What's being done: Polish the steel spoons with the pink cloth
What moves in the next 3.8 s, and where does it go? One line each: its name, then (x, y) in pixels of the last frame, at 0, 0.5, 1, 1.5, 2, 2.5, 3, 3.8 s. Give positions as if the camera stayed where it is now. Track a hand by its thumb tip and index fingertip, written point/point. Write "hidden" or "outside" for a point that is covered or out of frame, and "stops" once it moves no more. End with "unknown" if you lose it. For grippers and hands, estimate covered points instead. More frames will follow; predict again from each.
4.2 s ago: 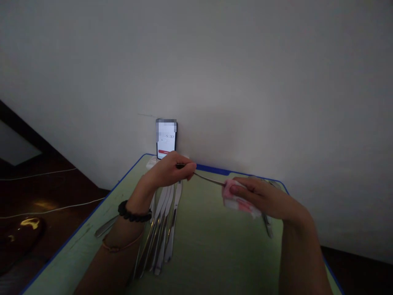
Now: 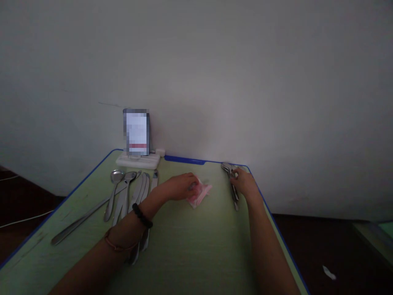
steel spoon: (233, 176) (232, 175) (232, 176) (232, 174) (217, 176) (210, 184) (205, 183) (206, 183)
right hand: (233, 178)/(233, 172) (234, 180)/(233, 174) (233, 179)/(233, 175) (233, 179)/(232, 179) (219, 181)/(223, 184) (216, 189)/(217, 191) (209, 187)/(205, 187) (208, 185)/(204, 186)

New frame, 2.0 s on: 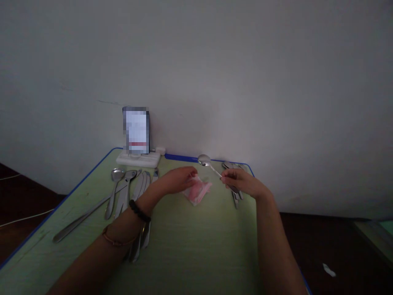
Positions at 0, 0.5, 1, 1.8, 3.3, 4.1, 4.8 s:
steel spoon: (219, 174) (212, 182) (207, 181) (208, 181) (207, 178) (206, 182) (210, 183)
left hand: (196, 181)/(196, 176) (200, 184)/(201, 169) (200, 176)/(196, 170) (204, 179)/(199, 177) unknown
right hand: (221, 179)/(224, 183) (218, 187)/(219, 189) (210, 186)/(206, 185) (209, 183)/(205, 184) (208, 182)/(207, 185) (205, 185)/(206, 188) (212, 186)/(212, 190)

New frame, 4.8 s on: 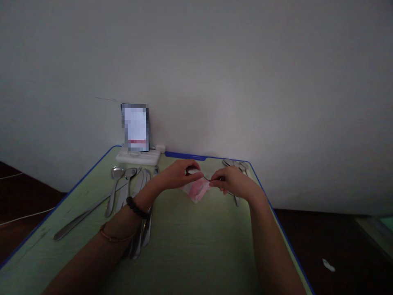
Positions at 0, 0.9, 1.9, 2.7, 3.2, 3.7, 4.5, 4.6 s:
steel spoon: (209, 180) (208, 186) (237, 175) stops
left hand: (202, 174)/(199, 172) (202, 181)/(200, 172) (199, 178)/(199, 170) (197, 187)/(198, 183) unknown
right hand: (211, 183)/(211, 187) (208, 188)/(208, 192) (237, 174)/(237, 183) (234, 171)/(235, 173) stops

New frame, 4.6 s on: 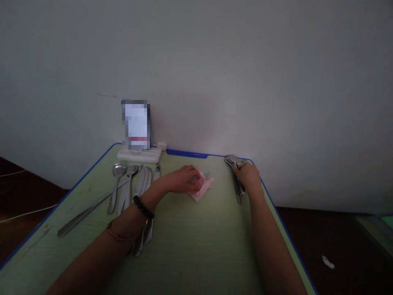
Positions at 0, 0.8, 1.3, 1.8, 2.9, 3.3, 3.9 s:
pink cloth: (201, 187) (201, 187) (201, 187) (176, 186) (168, 186) (176, 184) (182, 181)
steel spoon: (130, 183) (130, 183) hidden hidden (130, 179) (166, 179) (169, 183)
left hand: (199, 185)/(199, 181) (199, 185)/(199, 181) (189, 178)/(189, 176) (145, 179)/(141, 180) (137, 179)/(125, 190) (171, 172)/(167, 186) (174, 176)/(174, 185)
right hand: (236, 168)/(238, 170) (235, 167)/(236, 169) (212, 167)/(210, 168) (183, 179)/(185, 178) (181, 178)/(182, 177) (188, 174)/(190, 171) (195, 170)/(194, 162)

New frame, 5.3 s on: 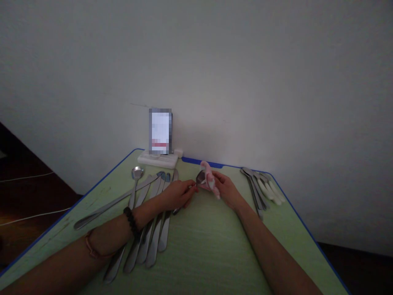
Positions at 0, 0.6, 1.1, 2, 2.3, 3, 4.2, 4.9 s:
pink cloth: (210, 179) (213, 176) (217, 175) (218, 176) (216, 176) (213, 176) (215, 179) (216, 173)
steel spoon: (191, 190) (198, 186) (198, 184) (199, 182) (200, 185) (199, 187) (201, 185) (197, 179)
right hand: (208, 177)/(204, 175) (214, 171)/(213, 169) (223, 167)/(211, 166) (219, 167)/(212, 167) (213, 173)/(211, 171) (212, 171)/(208, 172) (226, 163)/(208, 168) (222, 167)/(215, 162)

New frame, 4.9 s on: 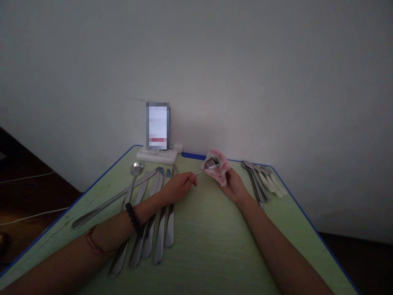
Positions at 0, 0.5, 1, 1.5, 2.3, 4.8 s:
pink cloth: (217, 167) (214, 171) (214, 175) (213, 174) (214, 175) hidden
steel spoon: (198, 174) (198, 179) (199, 180) stops
left hand: (195, 176)/(195, 186) (197, 181)/(196, 188) (196, 183)/(195, 190) (196, 182)/(195, 190) (196, 183)/(194, 191) (198, 185)/(193, 192)
right hand: (223, 161)/(216, 156) (214, 164)/(209, 167) (212, 172)/(213, 171) (210, 170)/(209, 168) (210, 171)/(207, 168) unknown

